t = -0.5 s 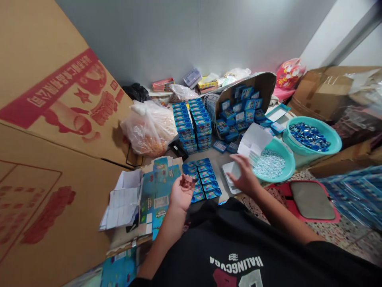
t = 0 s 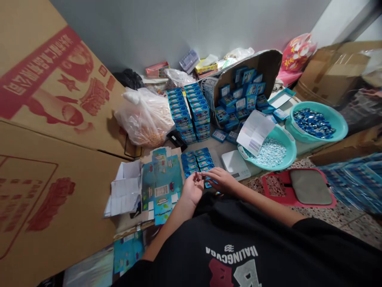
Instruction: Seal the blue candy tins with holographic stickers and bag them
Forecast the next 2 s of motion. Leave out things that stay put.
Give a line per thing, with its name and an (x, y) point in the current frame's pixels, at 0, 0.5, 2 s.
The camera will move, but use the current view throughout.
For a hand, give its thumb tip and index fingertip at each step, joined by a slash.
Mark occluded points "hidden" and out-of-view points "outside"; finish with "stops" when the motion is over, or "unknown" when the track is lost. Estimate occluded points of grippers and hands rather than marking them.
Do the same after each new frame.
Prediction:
small holographic sticker: (200, 175) (207, 175) (215, 180)
right hand: (209, 180)/(200, 175) (211, 179)/(207, 178) (219, 183)/(222, 184)

